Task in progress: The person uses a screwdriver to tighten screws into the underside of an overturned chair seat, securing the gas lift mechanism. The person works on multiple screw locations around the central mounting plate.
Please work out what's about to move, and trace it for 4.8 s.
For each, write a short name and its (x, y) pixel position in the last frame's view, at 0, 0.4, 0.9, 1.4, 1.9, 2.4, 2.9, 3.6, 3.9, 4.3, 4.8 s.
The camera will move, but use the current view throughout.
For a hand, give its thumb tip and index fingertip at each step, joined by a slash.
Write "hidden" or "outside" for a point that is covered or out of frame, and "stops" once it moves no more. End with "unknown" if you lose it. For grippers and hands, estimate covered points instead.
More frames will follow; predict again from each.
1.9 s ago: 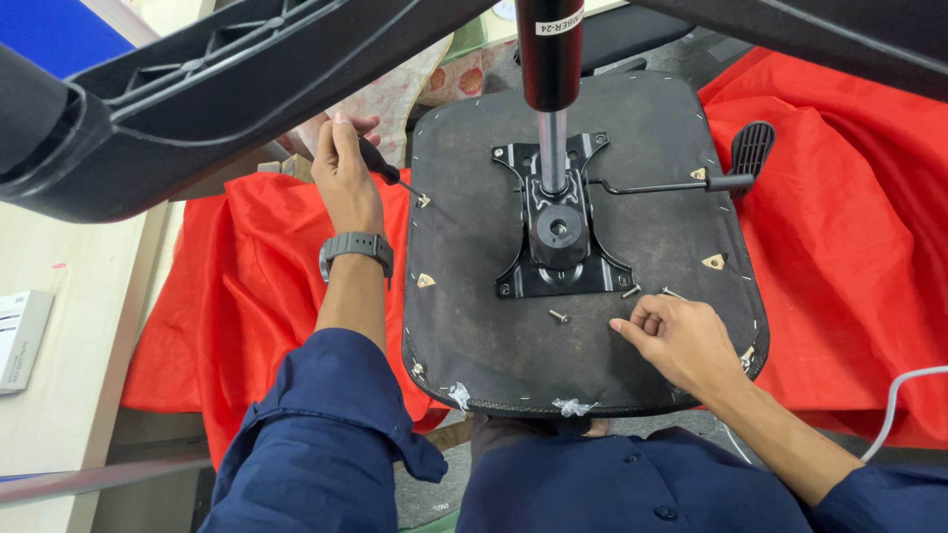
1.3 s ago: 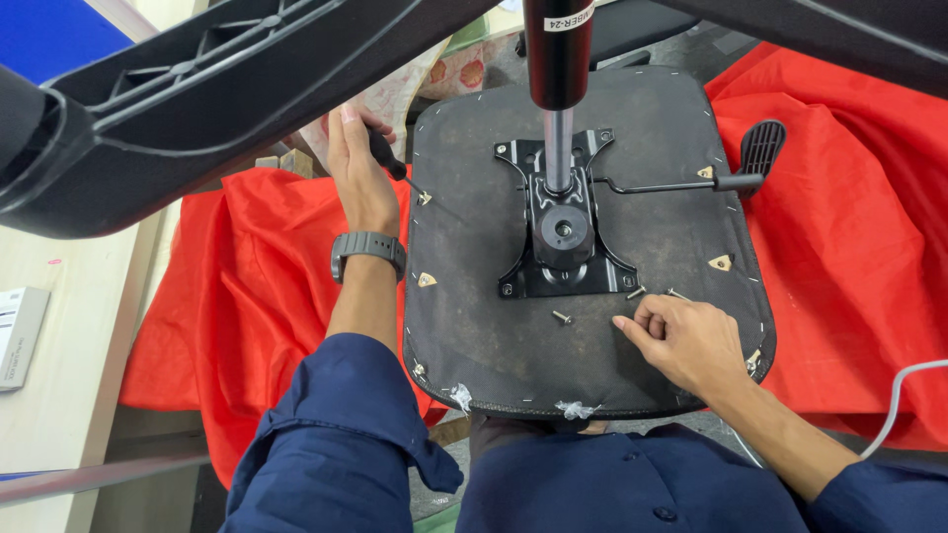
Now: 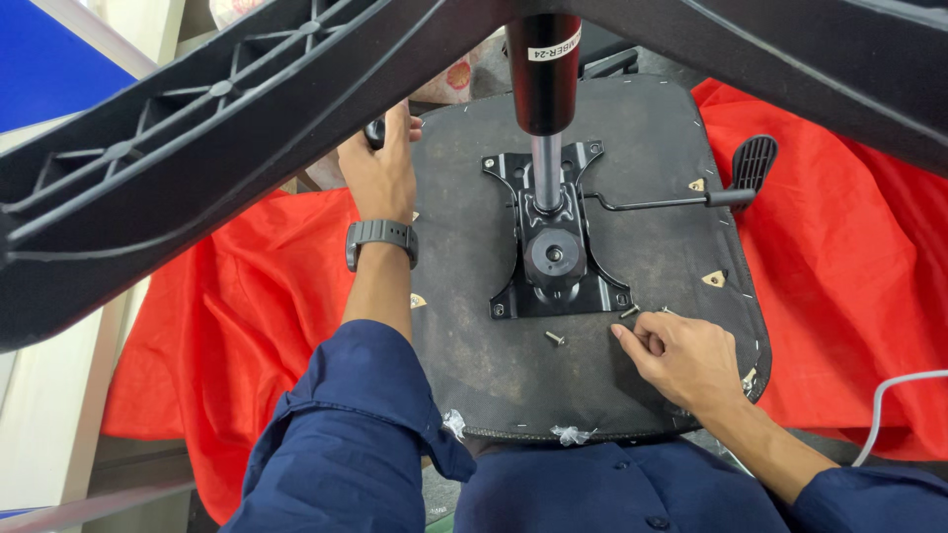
black-handled screwdriver: (378, 138) (354, 146) (351, 150) (370, 176) (380, 167) (375, 173) (379, 168) (371, 169) (372, 166) (376, 166) (385, 167)
left hand: (394, 92)/(398, 98) (363, 98)/(380, 121) (353, 117)/(355, 125) (347, 120)/(359, 136) (346, 120)/(370, 123) (360, 121)/(361, 132) (373, 108)/(363, 114) (326, 114)/(355, 133) (314, 115)/(335, 115) (339, 109)/(344, 108) (368, 97)/(355, 90)

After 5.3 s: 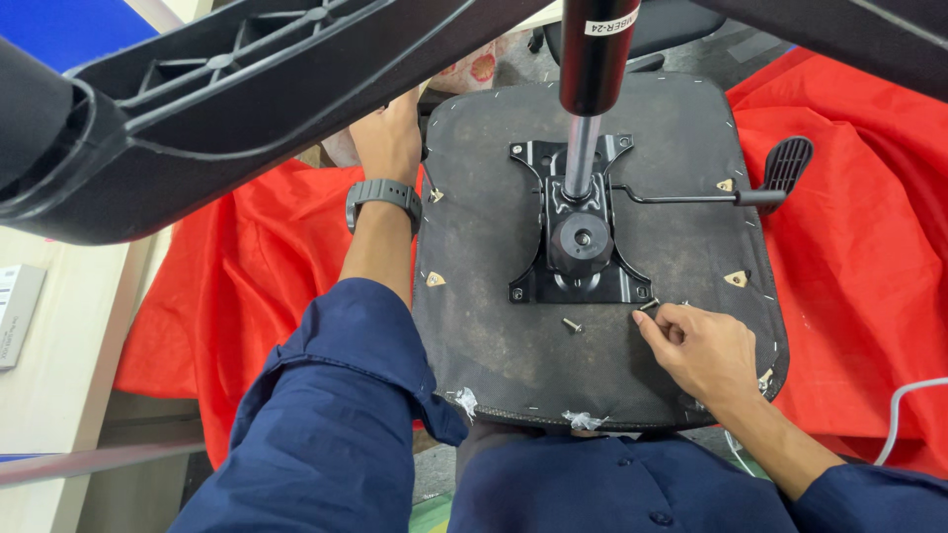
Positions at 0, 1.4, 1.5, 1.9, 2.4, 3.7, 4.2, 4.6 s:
left hand: (413, 71)/(402, 61) (358, 81)/(394, 86) (365, 87)/(398, 93) (387, 80)/(374, 80) (409, 82)/(394, 86) (393, 84)/(404, 94) (378, 84)/(397, 102) (373, 77)/(393, 94)

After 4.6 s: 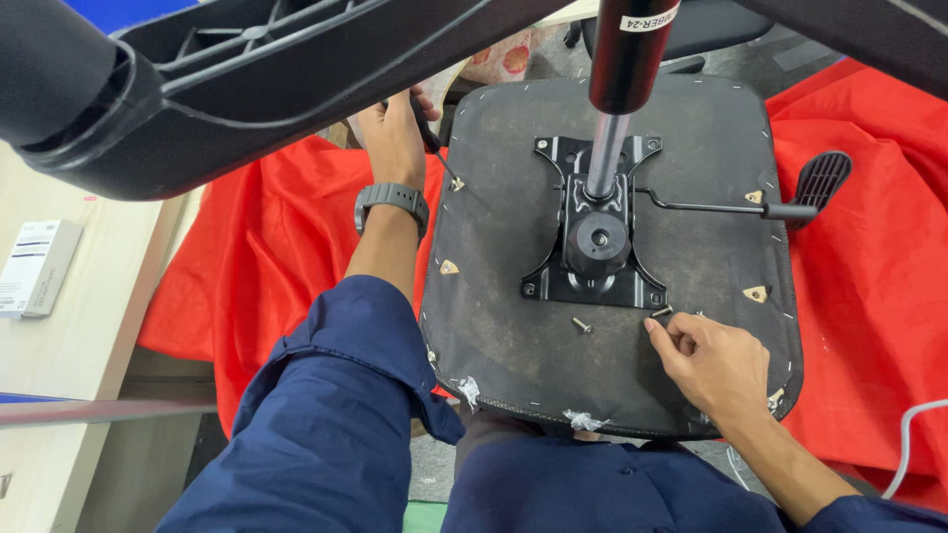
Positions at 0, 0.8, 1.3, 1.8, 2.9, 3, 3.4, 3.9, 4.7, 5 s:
black-handled screwdriver: (428, 135) (437, 134) (424, 130) (431, 135) (422, 141) (420, 136) (414, 154) (418, 131) (420, 139) (410, 136)
left hand: (396, 71)/(415, 89) (431, 73)/(415, 72) (434, 73)/(434, 76) (420, 66)/(434, 84) (389, 82)/(408, 106) (390, 80)/(404, 92) (403, 101)/(396, 118) (379, 63)/(400, 72) (414, 68)/(420, 72) (369, 77)/(385, 90)

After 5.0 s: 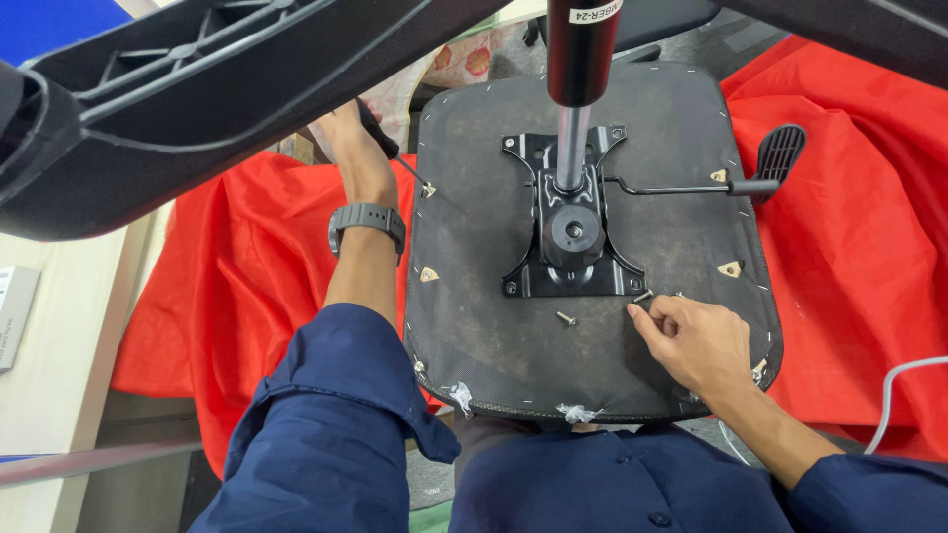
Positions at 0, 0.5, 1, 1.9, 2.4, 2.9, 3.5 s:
left hand: (335, 82)/(354, 95) (380, 93)/(363, 105) (409, 72)/(412, 90) (347, 82)/(387, 99) (381, 79)/(373, 91) (392, 78)/(381, 78) (380, 69)/(389, 86)

